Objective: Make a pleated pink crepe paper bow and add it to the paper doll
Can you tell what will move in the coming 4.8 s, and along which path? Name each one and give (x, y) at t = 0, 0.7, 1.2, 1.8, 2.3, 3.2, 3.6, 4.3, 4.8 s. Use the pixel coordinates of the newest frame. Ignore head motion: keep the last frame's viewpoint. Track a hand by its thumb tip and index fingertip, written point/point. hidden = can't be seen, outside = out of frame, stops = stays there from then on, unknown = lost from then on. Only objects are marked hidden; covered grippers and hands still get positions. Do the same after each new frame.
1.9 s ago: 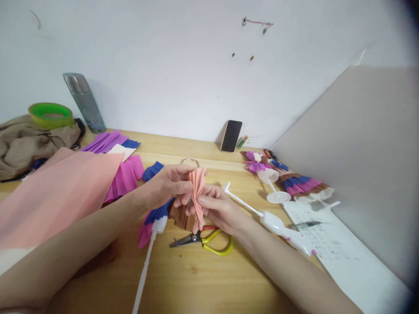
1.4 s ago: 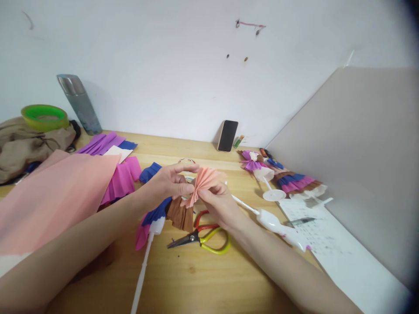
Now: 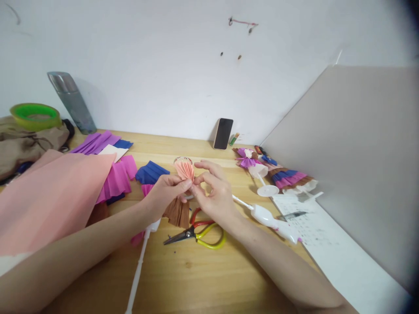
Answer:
pleated pink crepe paper bow: (186, 173) (186, 170) (187, 174) (172, 165) (170, 168) (178, 164) stops
scissors with red and yellow handles: (196, 234) (196, 234) (196, 234) (195, 235) (213, 248) (200, 177) stops
left hand: (198, 184)/(194, 196) (196, 182)/(192, 191) (196, 183)/(190, 188) (179, 175)/(185, 170) (177, 177)/(183, 175) (182, 171)/(181, 179) stops
right hand: (191, 182)/(195, 189) (193, 182)/(191, 190) (195, 180)/(201, 182) (214, 233)/(198, 238) (228, 250)/(214, 237) (201, 187)/(188, 173) (200, 187)/(185, 174) (197, 187)/(188, 177) (193, 187)/(190, 180)

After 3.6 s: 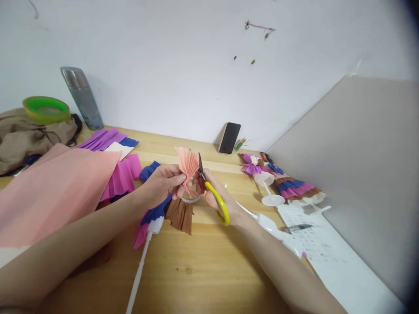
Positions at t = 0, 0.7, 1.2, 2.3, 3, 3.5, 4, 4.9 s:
right hand: (208, 193)/(192, 178) (205, 194)/(194, 181) (201, 193)/(196, 184) (194, 189)/(203, 189) (199, 193)/(201, 189) (201, 193)/(201, 187) (199, 192)/(200, 184) (195, 189)/(204, 189)

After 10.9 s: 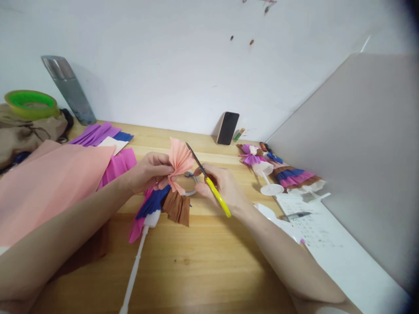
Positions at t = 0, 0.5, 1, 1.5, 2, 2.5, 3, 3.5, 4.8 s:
pleated pink crepe paper bow: (179, 161) (177, 164) (178, 171) (178, 173) (177, 175) (177, 173) (176, 157) (177, 158) (171, 153)
scissors with red and yellow handles: (207, 179) (207, 176) (206, 181) (206, 183) (205, 182) (207, 180) (213, 171) (209, 174) (215, 172)
left hand: (178, 171)/(173, 174) (175, 172)/(174, 177) (175, 178)/(175, 185) (174, 180)/(178, 186) (173, 180)/(169, 189) (173, 179)/(174, 186) (177, 165)/(177, 168) (177, 166)/(180, 168) (180, 159)/(176, 167)
right hand: (191, 184)/(196, 181) (192, 179)/(196, 178) (190, 189)/(191, 171) (189, 186)/(192, 172) (188, 187)/(192, 171) (191, 184)/(193, 174) (208, 166)/(194, 169) (203, 173)/(190, 170) (195, 177)/(202, 172)

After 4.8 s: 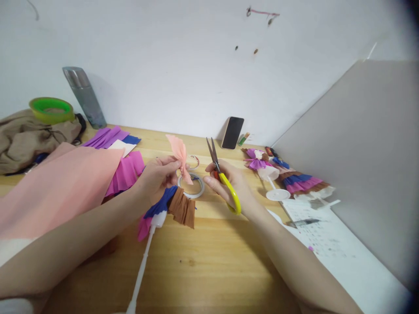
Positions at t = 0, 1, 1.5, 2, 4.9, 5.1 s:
pleated pink crepe paper bow: (179, 156) (211, 184) (213, 188) (205, 174) (189, 163) (187, 163)
scissors with red and yellow handles: (221, 175) (226, 176) (223, 176) (237, 168) (218, 181) (216, 182)
left hand: (187, 162)/(184, 169) (206, 186)/(201, 163) (206, 193)/(207, 193) (185, 170)/(188, 181) (175, 154)/(182, 163) (177, 155)/(186, 161)
right hand: (202, 180)/(208, 175) (210, 174)/(211, 161) (209, 172)/(204, 158) (214, 175)/(211, 157) (199, 192)/(204, 165) (199, 187)/(204, 162)

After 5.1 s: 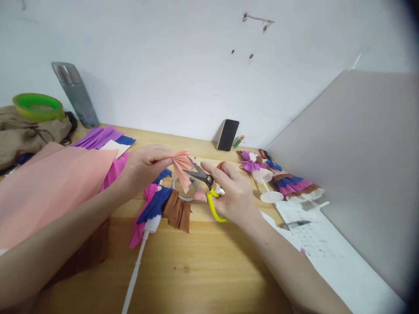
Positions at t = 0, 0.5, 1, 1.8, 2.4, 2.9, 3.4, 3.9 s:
pleated pink crepe paper bow: (183, 166) (183, 168) (182, 166) (183, 165) (182, 164) (180, 162) (172, 164) (161, 166)
scissors with red and yellow handles: (211, 186) (212, 182) (213, 182) (212, 181) (212, 181) (224, 180) (213, 197) (207, 211)
left hand: (172, 157)/(181, 163) (173, 159)/(181, 166) (174, 158)/(180, 165) (174, 158)/(181, 164) (174, 157)/(181, 162) (167, 152)/(176, 153) unknown
right hand: (194, 191)/(200, 165) (197, 185)/(201, 162) (199, 184)/(204, 161) (202, 179)/(205, 162) (202, 179)/(204, 168) (205, 181)/(207, 161) (203, 194)/(203, 192) (212, 212)/(201, 206)

